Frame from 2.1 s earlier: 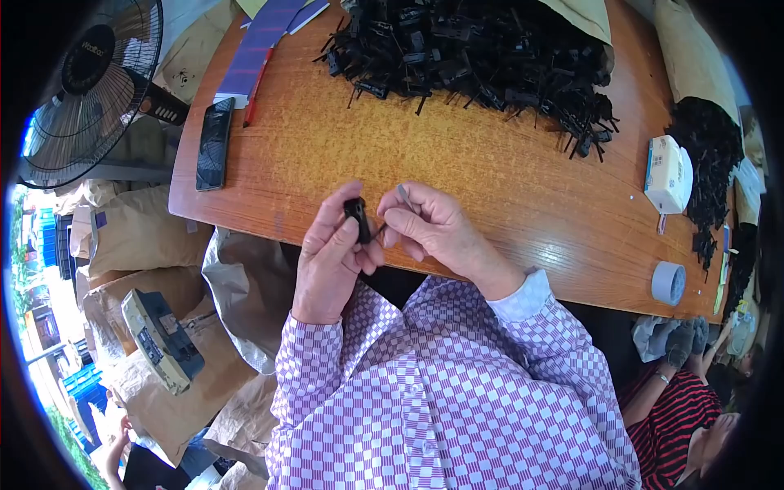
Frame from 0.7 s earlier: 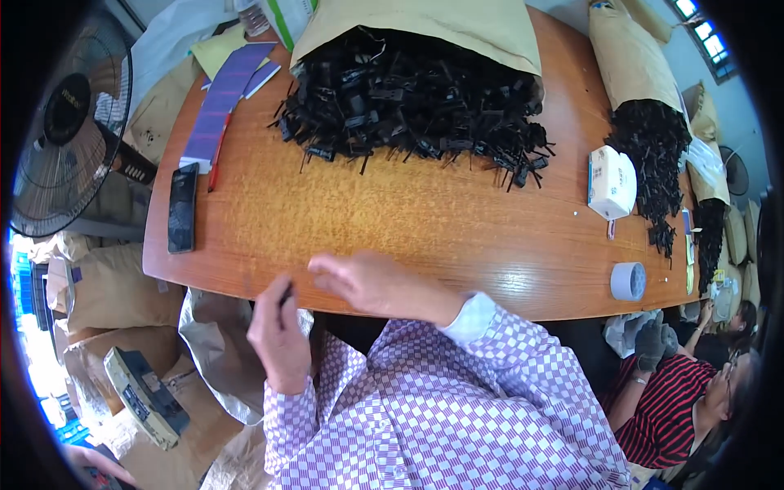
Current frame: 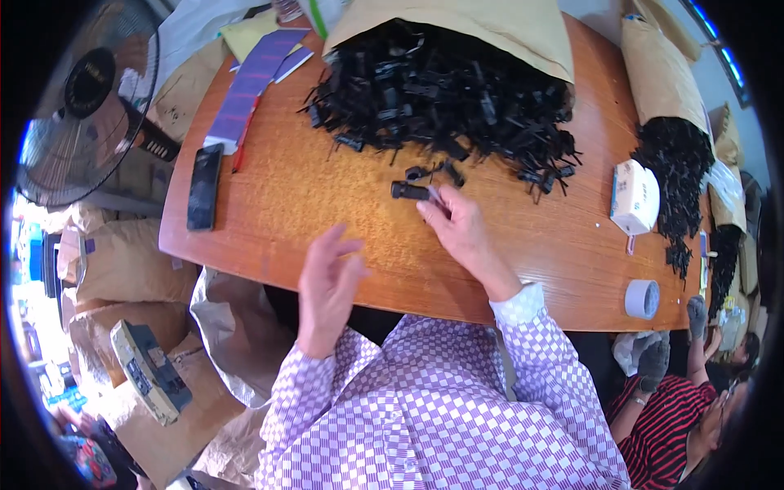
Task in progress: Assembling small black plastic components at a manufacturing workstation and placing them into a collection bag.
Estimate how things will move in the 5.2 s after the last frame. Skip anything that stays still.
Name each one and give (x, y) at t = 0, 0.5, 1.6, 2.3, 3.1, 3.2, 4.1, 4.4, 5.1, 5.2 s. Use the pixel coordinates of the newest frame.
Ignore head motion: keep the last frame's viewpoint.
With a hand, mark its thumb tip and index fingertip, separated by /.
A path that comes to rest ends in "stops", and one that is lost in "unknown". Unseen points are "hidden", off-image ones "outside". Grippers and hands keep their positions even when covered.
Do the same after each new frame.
small black plastic clip: (410, 191) (354, 247) (362, 263) (330, 258) (357, 264) (358, 263) (357, 257) (333, 259) hidden hidden
small black plastic clip: (418, 173) (369, 204) (369, 204) (369, 204) (369, 204) (369, 204) (369, 204) (369, 204) (356, 187) (350, 199)
small black plastic clip: (453, 174) (409, 212) stops
small metal blade tool: (435, 195) hidden hidden (372, 243) (380, 241) (378, 240) (360, 260) (337, 262) (359, 190) (363, 180)
left hand: (355, 258)/(341, 229) (367, 252)/(361, 228) (375, 270)/(365, 252) (331, 257)/(328, 235) (368, 277)/(370, 243) (367, 273)/(366, 241) (356, 268)/(353, 241) (329, 269)/(328, 244) (295, 279)/(268, 245) (331, 265)/(298, 221)
right hand: (421, 207)/(429, 207) (382, 263)/(390, 261) (378, 266)/(382, 264) (367, 253)/(366, 254) (361, 262)/(359, 251) (362, 259)/(359, 249) (365, 259)/(350, 247) (337, 260)/(327, 247) (360, 203)/(368, 188) (351, 205)/(360, 198)

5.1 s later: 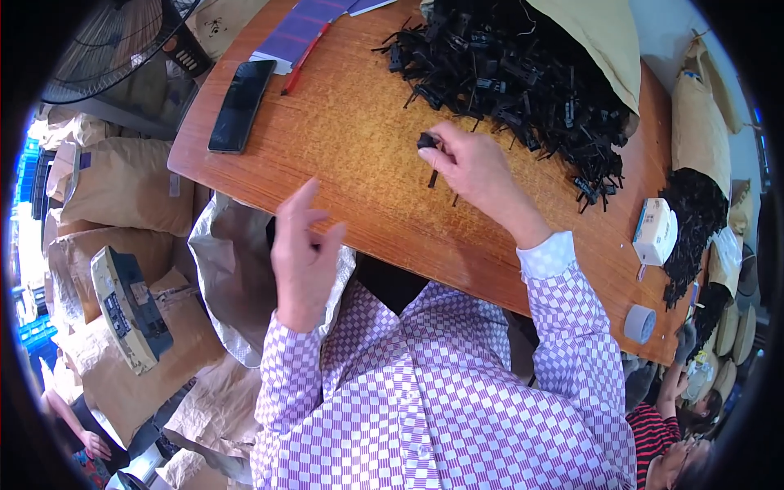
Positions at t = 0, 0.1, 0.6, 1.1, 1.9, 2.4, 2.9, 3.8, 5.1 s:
small black plastic clip: (428, 143) (424, 154) (422, 196) (414, 199) (397, 198) (421, 223) (380, 221) hidden hidden
small black plastic clip: (476, 184) (476, 184) (476, 184) (476, 184) (476, 184) (476, 184) (476, 184) (477, 182) (378, 232)
small metal blade tool: (433, 148) (439, 139) (427, 168) (414, 200) (453, 196) (442, 201) (390, 222) hidden (388, 236)
left hand: (338, 227)/(316, 181) (385, 219)/(360, 162) (425, 216)/(418, 183) (413, 215)/(415, 188) (393, 203)/(390, 174) (430, 236)/(425, 197) (394, 232)/(386, 208) (303, 220)/(296, 201) (395, 239)/(386, 226)
right hand: (425, 161)/(436, 148) (421, 160)/(428, 156) (437, 199)/(423, 206) (421, 203)/(408, 191) (436, 209)/(429, 200) (425, 220)/(421, 219) (397, 226)/(398, 232) (480, 199)/(487, 176) (394, 239)/(398, 237)

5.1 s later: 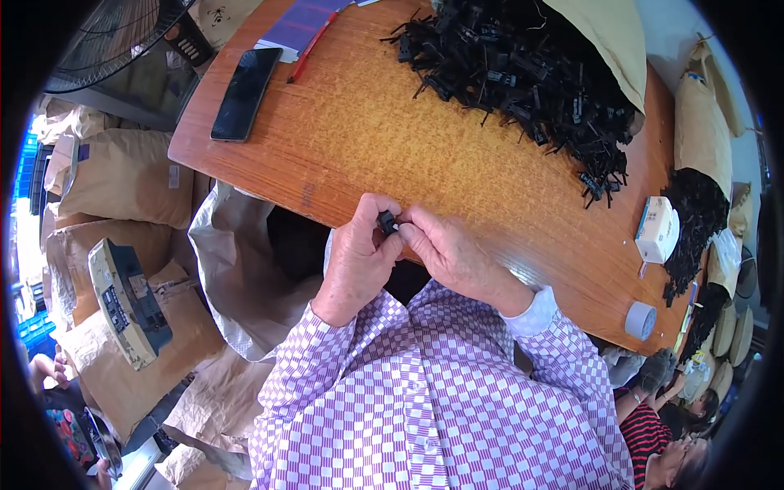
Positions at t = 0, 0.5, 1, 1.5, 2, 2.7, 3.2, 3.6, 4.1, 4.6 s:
small black plastic clip: (387, 223) (408, 222) (417, 202) (445, 231) (408, 205) (305, 212) hidden hidden hidden hidden
small black plastic clip: hidden hidden hidden hidden hidden hidden (462, 110) (424, 183) (401, 196) (399, 200)
small metal blade tool: (397, 227) (412, 219) (458, 207) (463, 204) (411, 210) hidden hidden (452, 188) (411, 194) (411, 208)
left hand: (402, 231)/(394, 217) (409, 230)/(408, 211) (414, 206)/(416, 175) (434, 238)/(443, 202) (403, 217)/(404, 188) (307, 223)/(305, 198) (410, 201)/(382, 142) (440, 212)/(420, 162) (414, 208)/(404, 189) (416, 213)/(403, 194)
right hand: (403, 230)/(406, 228) (418, 226)/(417, 224) (448, 218)/(441, 213) (446, 222)/(432, 216) (423, 207)/(400, 195) (441, 160)/(450, 130) (492, 143)/(492, 140) (439, 201)/(443, 201) (421, 197)/(419, 202) (420, 213)/(418, 214)

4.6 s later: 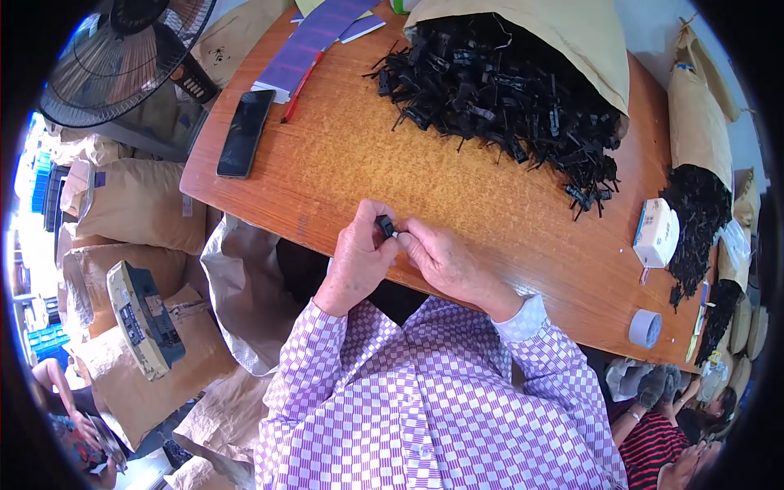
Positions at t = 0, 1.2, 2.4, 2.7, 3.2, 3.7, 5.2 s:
small black plastic clip: (385, 227) (399, 247) (378, 219) (284, 245) hidden hidden hidden
small black plastic clip: hidden hidden hidden hidden (427, 162) (392, 213) (403, 248)
small metal blade tool: (396, 234) (416, 217) (380, 222) hidden hidden hidden hidden
left hand: (402, 238)/(389, 221) (393, 242)/(411, 217) (373, 232)/(379, 203) (289, 252)/(287, 231) (363, 217)/(379, 206) (359, 214)/(381, 216) (404, 264)/(403, 236)
right hand: (403, 238)/(404, 238) (408, 234)/(395, 222) (379, 225)/(372, 211) (446, 151)/(459, 133) (447, 171)/(451, 156) (438, 228)/(435, 206) (418, 252)/(406, 235)

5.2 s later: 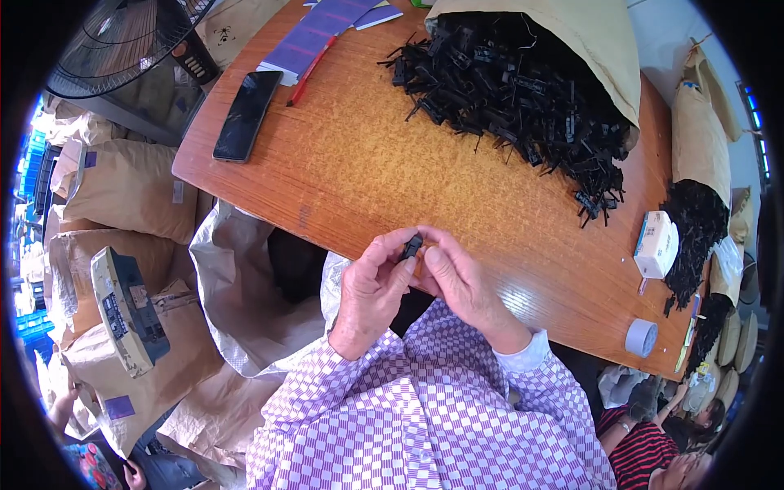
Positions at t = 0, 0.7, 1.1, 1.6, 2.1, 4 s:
small black plastic clip: (412, 246) (399, 243) (375, 240) (401, 255) (383, 253) hidden
small metal blade tool: hidden hidden (431, 237) (425, 239) (391, 255) (398, 263)
left hand: (412, 263)/(412, 234) (393, 251)/(398, 227) (370, 242)/(372, 215) (403, 272)/(403, 234) (389, 265)/(386, 244) (402, 270)/(391, 248)
right hand: (428, 252)/(416, 233) (410, 245)/(404, 225) (409, 252)/(406, 248) (406, 256)/(409, 260) (394, 260)/(388, 260) (407, 264)/(403, 264)

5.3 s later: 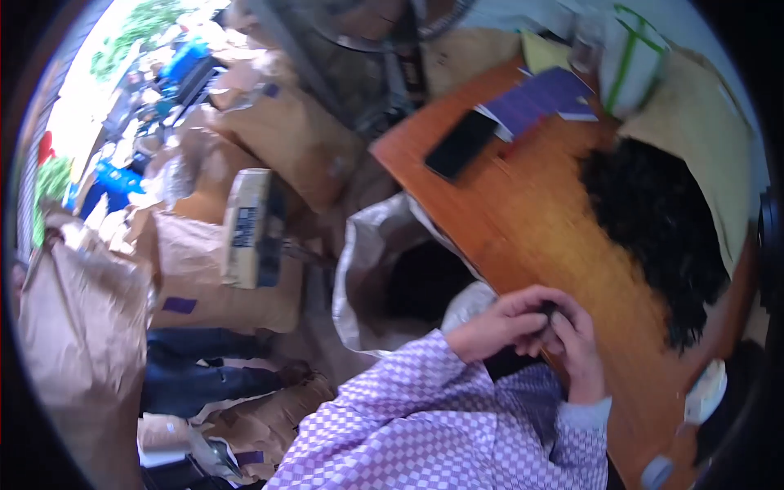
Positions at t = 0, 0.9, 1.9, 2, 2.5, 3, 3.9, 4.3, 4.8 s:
small black plastic clip: (546, 315) (535, 305) (434, 270) hidden hidden hidden hidden hidden hidden
small black plastic clip: hidden hidden hidden hidden (548, 283) (548, 308) (554, 313) (542, 297) (543, 327)
small metal blade tool: hidden (544, 309) hidden hidden (577, 300) (572, 306) (562, 312) (563, 307) (564, 301)
left hand: (542, 317)/(560, 297) (527, 312)/(540, 290) (431, 276)/(441, 259) (426, 271)/(436, 251) (556, 313)/(553, 262) (548, 324)/(562, 294) (550, 319)/(562, 303) (547, 291)/(555, 274) (543, 323)/(559, 304)
right hand: (551, 313)/(544, 295) (553, 312)/(537, 298) (604, 264)/(610, 246) (609, 258)/(614, 244) (560, 307)/(558, 303) (551, 314)/(557, 310) (561, 318)/(557, 321) (568, 313)/(559, 303) (557, 316)/(545, 305)

